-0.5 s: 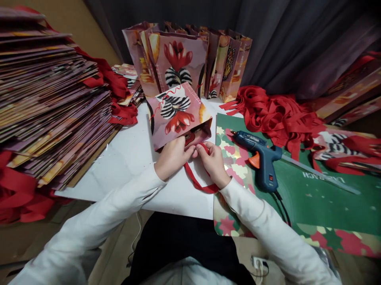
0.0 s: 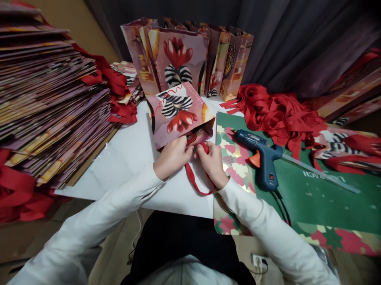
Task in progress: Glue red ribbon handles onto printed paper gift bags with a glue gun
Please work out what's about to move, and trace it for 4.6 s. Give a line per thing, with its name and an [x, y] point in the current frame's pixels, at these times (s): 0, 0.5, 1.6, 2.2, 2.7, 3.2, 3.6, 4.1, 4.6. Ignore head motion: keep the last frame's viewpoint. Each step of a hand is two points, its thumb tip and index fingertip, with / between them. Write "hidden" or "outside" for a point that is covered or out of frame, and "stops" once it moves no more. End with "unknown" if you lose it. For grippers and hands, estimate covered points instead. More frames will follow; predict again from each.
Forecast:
pink printed paper gift bag: [180, 116] [181, 116] [181, 125] [181, 128] [184, 125] stops
red ribbon handle: [202, 193] [203, 193] [204, 206] [204, 208] [209, 170] [209, 163] [210, 165] [209, 205] [209, 205]
left hand: [190, 146]/[187, 143] [191, 146]/[186, 147] [177, 158]/[180, 150] [170, 177]/[186, 169] [172, 176]/[191, 164] stops
right hand: [199, 146]/[198, 153] [196, 144]/[199, 149] [197, 135]/[192, 130] [203, 132]/[195, 126] [198, 193]/[189, 188] [201, 188]/[192, 177] [197, 195]/[188, 183] [223, 173]/[222, 165] [256, 164]/[266, 169]

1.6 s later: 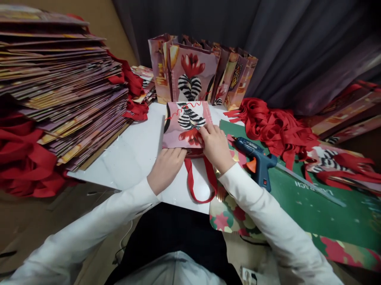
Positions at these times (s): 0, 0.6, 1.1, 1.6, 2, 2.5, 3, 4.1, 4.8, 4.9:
red ribbon handle: [202, 201] [202, 202] [210, 168] [210, 163] [211, 165] [207, 201] stops
blue hot glue gun: [258, 159] [258, 159] [258, 159] [258, 159] [258, 159] [258, 159] [259, 158] [239, 164] [223, 159] [221, 158]
left hand: [182, 155]/[184, 149] [173, 172]/[189, 166] [176, 171]/[194, 162] [177, 172]/[194, 162] [178, 172]/[194, 164] [176, 173]/[195, 161] [176, 173]/[194, 163] [176, 174]/[192, 166] [172, 175]/[191, 166] [172, 175]/[192, 166]
right hand: [202, 137]/[197, 132] [207, 135]/[201, 129] [198, 188]/[189, 184] [200, 185]/[193, 174] [197, 191]/[189, 180] [222, 173]/[221, 166] [252, 170]/[261, 175] [244, 182]/[241, 178] unknown

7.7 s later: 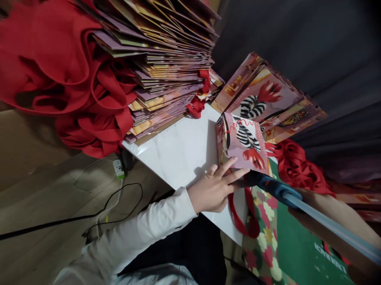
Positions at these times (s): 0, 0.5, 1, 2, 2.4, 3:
blue hot glue gun: hidden hidden [301, 208] [258, 181] [268, 184] [280, 189]
left hand: [227, 194]/[246, 183] [227, 195]/[241, 186] [221, 192]/[237, 185] stops

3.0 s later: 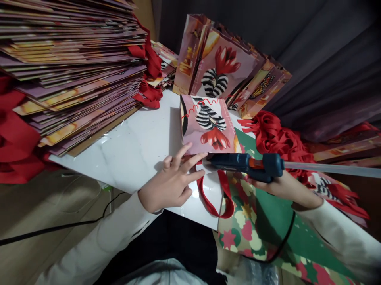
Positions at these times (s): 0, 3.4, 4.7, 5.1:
blue hot glue gun: [250, 165] [310, 182] [289, 194] [289, 194]
left hand: [187, 183]/[204, 174] [194, 179]/[207, 172] [198, 163]/[203, 163] [198, 159]/[205, 157]
right hand: [250, 179]/[249, 176] [299, 197]/[310, 203] [225, 162]/[222, 167] [231, 156]/[230, 156]

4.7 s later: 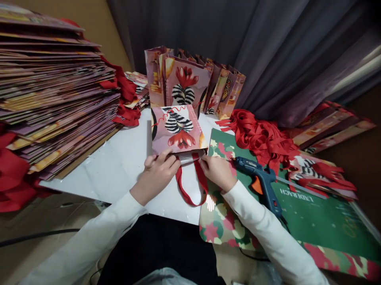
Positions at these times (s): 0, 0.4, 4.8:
left hand: [173, 166]/[179, 166] [172, 162]/[180, 160] [189, 139]/[187, 132]
right hand: [202, 162]/[202, 167] [207, 154]/[207, 155] [188, 146]/[186, 138]

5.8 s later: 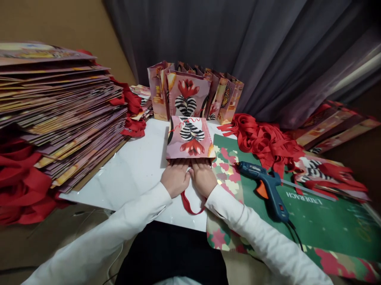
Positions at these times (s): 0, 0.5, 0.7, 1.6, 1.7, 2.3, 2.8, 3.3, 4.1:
pink printed paper gift bag: [190, 139] [191, 140] [188, 141] [182, 134] [183, 132] [182, 138] stops
red ribbon handle: [193, 212] [193, 212] [193, 212] [183, 203] [182, 201] [179, 200] [175, 197] stops
left hand: [187, 172]/[188, 165] [182, 169]/[181, 165] [180, 168]/[177, 166] [161, 154]/[167, 152] [169, 156]/[177, 149] [164, 162]/[176, 160] [155, 163]/[170, 161] [152, 159]/[165, 157] [175, 154]/[180, 154]
right hand: [190, 170]/[191, 161] [196, 168]/[199, 165] [197, 167]/[200, 169] [202, 153]/[197, 150] [195, 153]/[192, 149] [198, 160]/[194, 157] [201, 161]/[197, 157] [208, 157]/[200, 153] [195, 154]/[195, 159]

